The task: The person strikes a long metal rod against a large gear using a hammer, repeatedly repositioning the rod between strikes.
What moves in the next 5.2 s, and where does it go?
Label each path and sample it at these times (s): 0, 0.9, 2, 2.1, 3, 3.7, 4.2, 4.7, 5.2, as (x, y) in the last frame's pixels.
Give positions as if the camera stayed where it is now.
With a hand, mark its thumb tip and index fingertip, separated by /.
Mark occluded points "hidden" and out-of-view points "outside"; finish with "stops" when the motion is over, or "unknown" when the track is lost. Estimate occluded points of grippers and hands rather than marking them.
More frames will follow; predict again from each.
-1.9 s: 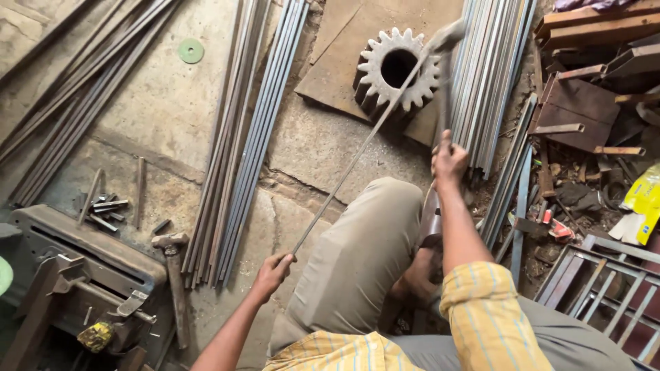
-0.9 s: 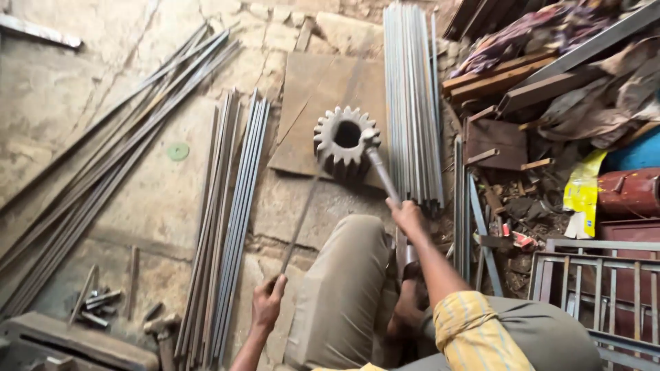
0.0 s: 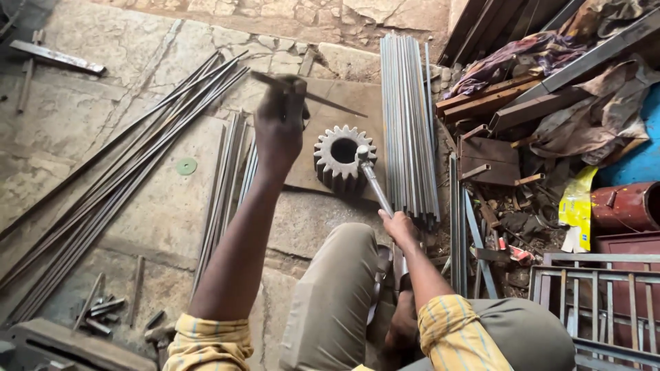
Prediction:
metal-handled hammer: (374, 185) (372, 191) (384, 198) (387, 190) (374, 196) (367, 223) (371, 237) (352, 234) (350, 221)
long thin metal rod: (307, 96) (345, 172) (332, 210) (331, 206) (322, 211) (354, 143) (406, 137) hidden hidden
left hand: (302, 86)/(308, 81) (328, 225)/(336, 227) (327, 236)/(328, 246) (315, 248)/(320, 256) (295, 289)/(300, 296) (317, 198)/(313, 197) (404, 199)/(404, 198) (305, 212)/(296, 211) (213, 301)/(199, 300)
right hand: (381, 209)/(392, 220) (380, 219)/(391, 231) (397, 220)/(393, 242) (397, 217)/(395, 238) (381, 222)/(392, 236) (374, 255)/(373, 260) (373, 258)/(376, 274) (370, 259)/(371, 270) (373, 251)/(371, 250)

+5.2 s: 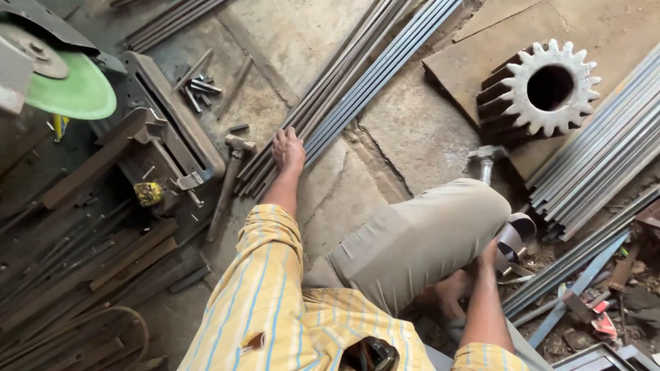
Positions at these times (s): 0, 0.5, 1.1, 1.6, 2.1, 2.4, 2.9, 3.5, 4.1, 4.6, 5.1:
metal-handled hammer: (486, 173) (483, 172) (485, 172) (482, 187) (485, 164) (483, 158) (492, 184) (506, 189) outside outside (606, 95)
long thin metal rod: hidden (346, 61) (466, 64) (633, 94) outside outside (517, 114) (543, 80) (428, 132) (401, 147) (407, 144)
left hand: (301, 141)/(291, 132) (297, 138)/(292, 135) (400, 145)/(396, 136) (586, 134)/(612, 143) outside outside (493, 135)/(485, 145) (481, 113)/(474, 117) (409, 142)/(409, 138) (373, 161)/(377, 155) (376, 160)/(375, 156)
right hand: (484, 222)/(479, 216) (470, 221)/(476, 226) (477, 221)/(474, 226) (469, 225)/(467, 233) (470, 232)/(467, 231) (475, 230)/(477, 223) (479, 235)/(470, 235) (491, 233)/(474, 242) (645, 184)/(624, 174) (631, 146)/(602, 152) (589, 152)/(561, 168)

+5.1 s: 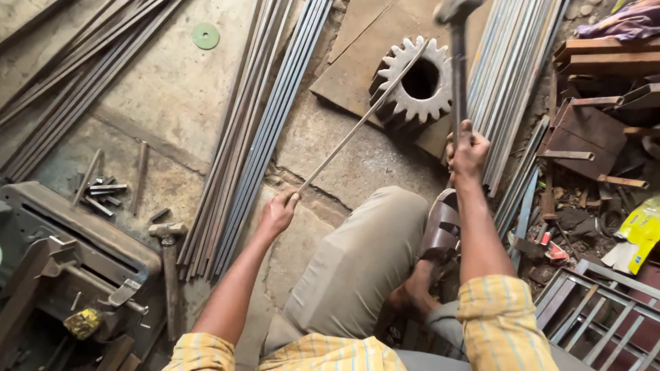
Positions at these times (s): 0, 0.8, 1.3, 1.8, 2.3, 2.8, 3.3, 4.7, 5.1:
metal-handled hammer: (459, 72) (456, 63) (440, 72) (427, 90) (427, 91) (453, 108) (456, 94) (446, 83) (432, 91)
long thin metal rod: (320, 168) (317, 176) (317, 171) (314, 176) (313, 181) (374, 144) (473, 115) (370, 130) (355, 146)
left hand: (297, 195)/(296, 190) (296, 197)/(291, 217) (289, 207)/(284, 227) (285, 209)/(280, 231) (288, 209)/(283, 231) (372, 150)/(377, 153) (454, 88)/(478, 88) (340, 182)/(337, 182) (324, 202)/(324, 206)
right hand: (467, 125)/(453, 144) (460, 118)/(453, 137) (440, 107)/(435, 131) (433, 125)/(440, 144) (436, 121)/(436, 143) (456, 138)/(450, 163) (460, 141)/(454, 163) (448, 125)/(438, 148) (435, 130)/(433, 153)

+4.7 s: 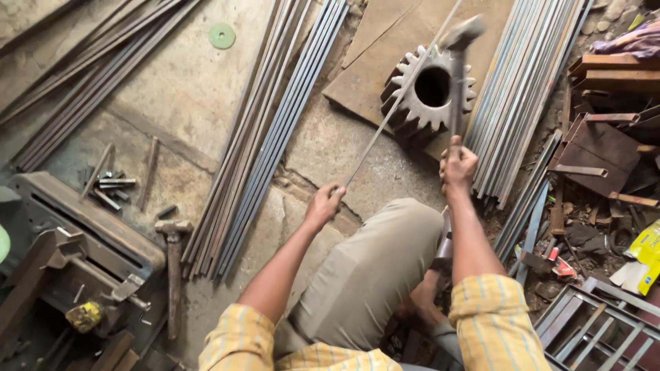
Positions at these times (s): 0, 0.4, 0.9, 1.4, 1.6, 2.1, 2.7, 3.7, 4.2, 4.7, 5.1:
metal-handled hammer: (457, 91) (442, 99) (460, 139) (465, 141) (465, 150) (468, 149) (528, 95) (482, 104) (540, 65) (522, 56) (443, 99)
long thin metal rod: (376, 136) (360, 153) (405, 136) (491, 128) (494, 128) (410, 136) (352, 169) (336, 186) (337, 181) (333, 188) (334, 192)
left hand: (344, 189)/(341, 189) (327, 209)/(328, 213) (405, 148)/(411, 160) (476, 99)/(491, 122) (483, 93)/(492, 121) (425, 97)/(431, 114) (331, 197)/(324, 216) (315, 217)/(312, 231) (318, 213)/(315, 211) (312, 221)/(316, 231) (310, 224)/(313, 233)
right hand: (457, 135)/(446, 158) (443, 139)/(440, 162) (456, 179)/(447, 201) (462, 181)/(454, 202) (463, 182)/(453, 204) (466, 185)/(456, 209) (499, 162)/(478, 172) (476, 135)/(465, 156) (505, 134)/(485, 143) (508, 105)/(482, 126) (450, 135)/(451, 158)

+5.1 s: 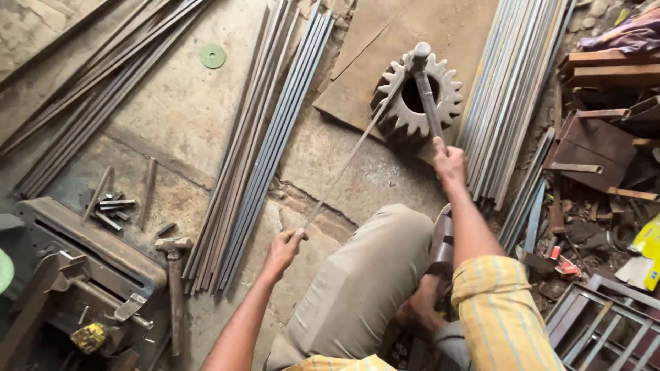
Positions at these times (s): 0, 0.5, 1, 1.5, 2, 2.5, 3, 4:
metal-handled hammer: (428, 103) (445, 113) (454, 111) (460, 115) (431, 102) (454, 81) (468, 72) (453, 116)
long thin metal rod: (325, 198) (294, 174) (358, 186) (290, 181) (308, 194) (316, 193) (309, 201) (315, 193)
left hand: (302, 231)/(305, 240) (315, 173)/(314, 162) (380, 159)/(355, 150) (282, 187)/(286, 189) (294, 215)/(293, 215) (299, 214)/(303, 220) (285, 232)/(288, 239) (290, 223)/(290, 236)
right hand: (437, 138)/(439, 161) (446, 148)/(439, 167) (447, 156)/(448, 169) (463, 156)/(447, 177) (445, 131)/(442, 153) (449, 136)/(445, 146) (463, 127)/(455, 142) (459, 155)/(449, 179)

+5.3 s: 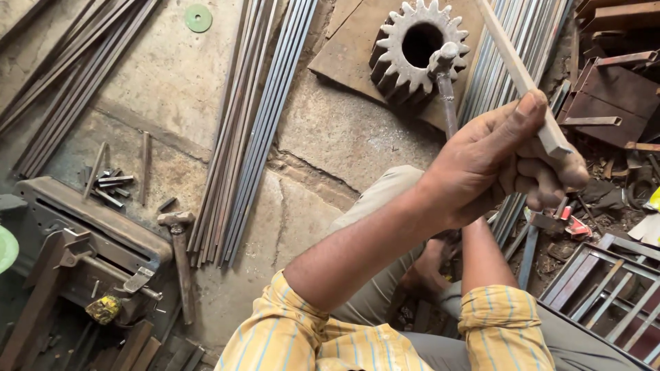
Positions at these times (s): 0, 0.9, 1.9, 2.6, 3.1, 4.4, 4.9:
metal-handled hammer: (449, 103) (487, 60) (449, 70) (446, 87) (448, 85) (453, 80) (458, 110)
long thin metal rod: (505, 52) (384, 100) (401, 51) outside outside outside (425, 52)
left hand: (521, 104)/(546, 156) (348, 168)/(345, 169) (365, 119)/(361, 122) (530, 27)/(558, 53) (545, 9)/(579, 33) (391, 86)/(386, 103) (393, 152)/(396, 168)
right hand: (457, 153)/(450, 173) (489, 122)/(473, 141) (453, 113)/(452, 137) (452, 151)/(457, 163) (459, 147)/(452, 160) (456, 121)/(455, 145) (458, 148)/(457, 170)

